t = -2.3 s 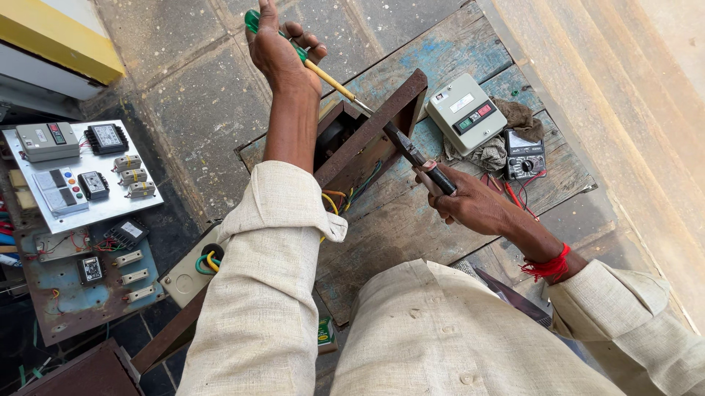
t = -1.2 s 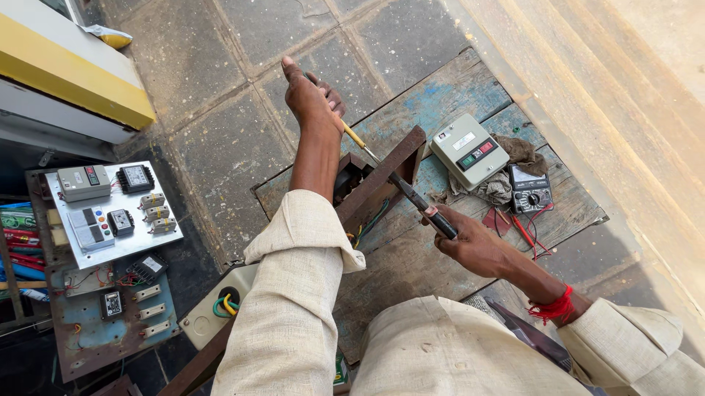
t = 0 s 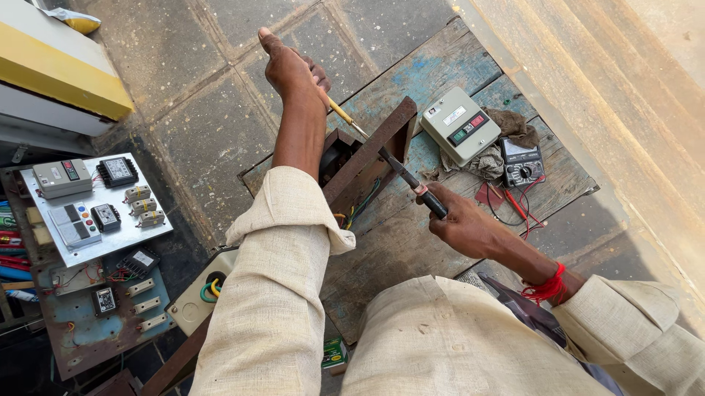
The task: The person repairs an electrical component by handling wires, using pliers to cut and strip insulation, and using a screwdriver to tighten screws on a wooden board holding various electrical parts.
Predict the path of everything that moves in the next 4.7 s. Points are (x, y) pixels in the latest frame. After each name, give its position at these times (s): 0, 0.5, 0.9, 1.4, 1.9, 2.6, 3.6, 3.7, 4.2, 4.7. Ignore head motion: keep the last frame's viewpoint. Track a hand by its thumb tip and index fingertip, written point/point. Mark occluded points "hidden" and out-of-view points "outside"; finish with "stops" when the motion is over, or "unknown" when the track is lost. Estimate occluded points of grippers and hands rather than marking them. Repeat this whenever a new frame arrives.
left hand: (256, 36)/(295, 60) (252, 37)/(295, 57) (262, 44)/(299, 60) (268, 45)/(304, 65) (270, 44)/(304, 60) (269, 36)/(304, 61) (271, 39)/(306, 58) stops
right hand: (436, 228)/(423, 194) (441, 217)/(439, 175) (427, 231)/(429, 191) (453, 237)/(416, 215) (454, 230)/(408, 220) (438, 226)/(410, 215) (447, 235)/(406, 215) (449, 234)/(406, 215) (433, 235)/(407, 219) (426, 236)/(417, 215)

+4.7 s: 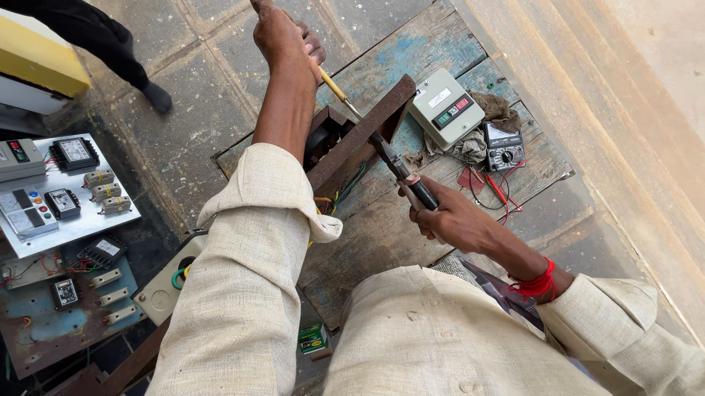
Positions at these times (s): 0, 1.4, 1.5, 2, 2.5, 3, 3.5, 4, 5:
left hand: (251, 1)/(290, 24) (264, 3)/(295, 24) (259, 3)/(294, 26) (262, 5)/(289, 28) (272, 6)/(289, 32) (275, 8)/(290, 28) (266, 9)/(289, 29) (270, 4)/(288, 29) (272, 6)/(288, 29)
right hand: (415, 218)/(405, 197) (423, 218)/(397, 200) (421, 220)/(396, 204) (417, 213)/(423, 186) (431, 225)/(389, 204) (426, 224)/(394, 202) (415, 217)/(414, 178) (440, 217)/(402, 199) (422, 220)/(396, 204)

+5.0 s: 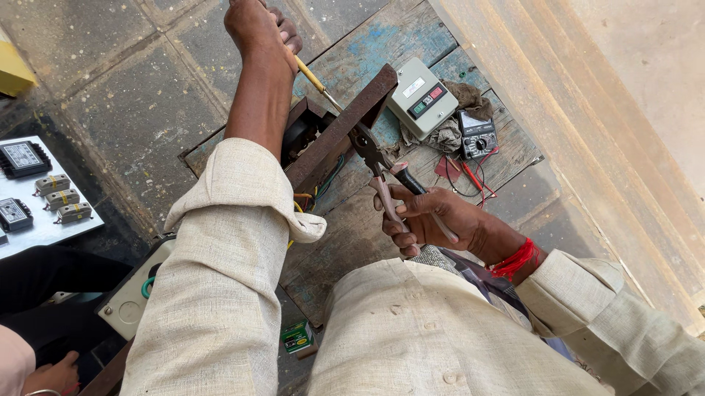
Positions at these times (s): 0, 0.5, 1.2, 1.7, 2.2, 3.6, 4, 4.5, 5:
right hand: (404, 209)/(377, 195) (407, 202)/(410, 169) (416, 210)/(369, 193) (424, 195)/(379, 198) (401, 209)/(401, 174) (416, 212)/(370, 191) (409, 210)/(377, 192) (399, 212)/(398, 174) (417, 211)/(371, 193)

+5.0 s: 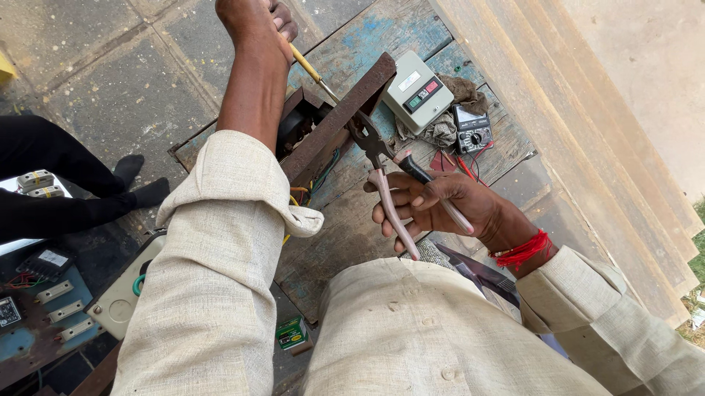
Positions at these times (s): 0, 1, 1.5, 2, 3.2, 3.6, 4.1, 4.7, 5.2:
right hand: (419, 204)/(370, 186) (402, 218)/(381, 192) (423, 201)/(368, 189) (415, 211)/(382, 191) (425, 206)/(376, 194) (427, 205)/(369, 196) (405, 219)/(401, 179) (422, 206)/(374, 192) (417, 214)/(379, 193)

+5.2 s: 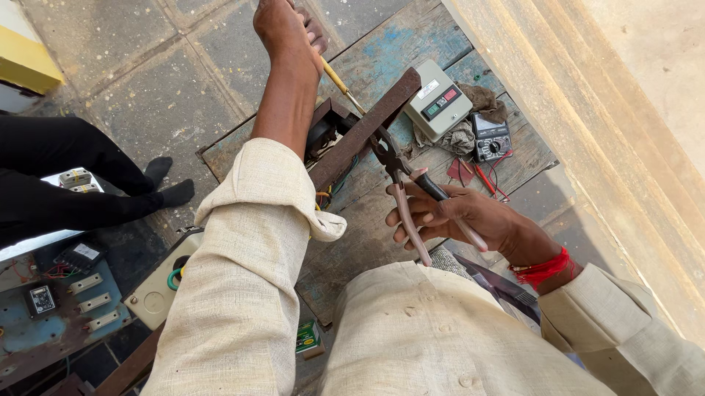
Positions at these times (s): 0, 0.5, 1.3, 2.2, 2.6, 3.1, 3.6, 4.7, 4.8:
pink-handled pliers with black tape: (403, 174) (418, 163) (413, 172) (408, 169) (406, 170) (401, 181) (411, 173) (408, 168) (408, 167)
right hand: (432, 216)/(395, 195) (430, 218)/(422, 169) (420, 217)/(399, 187) (419, 214)/(411, 163) (436, 212)/(394, 186) (420, 225)/(394, 194) (420, 226)/(407, 186) (441, 206)/(391, 186) (433, 211)/(388, 185)

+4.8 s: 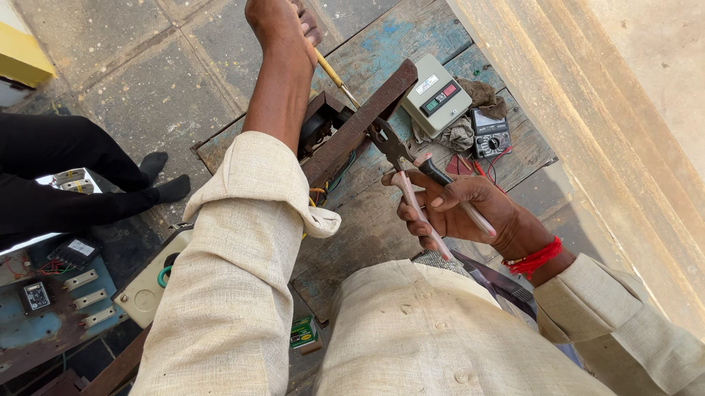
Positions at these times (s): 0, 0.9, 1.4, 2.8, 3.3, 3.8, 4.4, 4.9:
pink-handled pliers with black tape: (405, 164) (414, 165) (414, 163) (415, 165) (416, 175) (420, 164) stops
right hand: (431, 209)/(385, 182) (446, 201)/(398, 180) (433, 203)/(421, 158) (434, 213)/(419, 160) (449, 209)/(408, 185) (436, 209)/(402, 176) (447, 206)/(406, 183) (430, 216)/(408, 181)

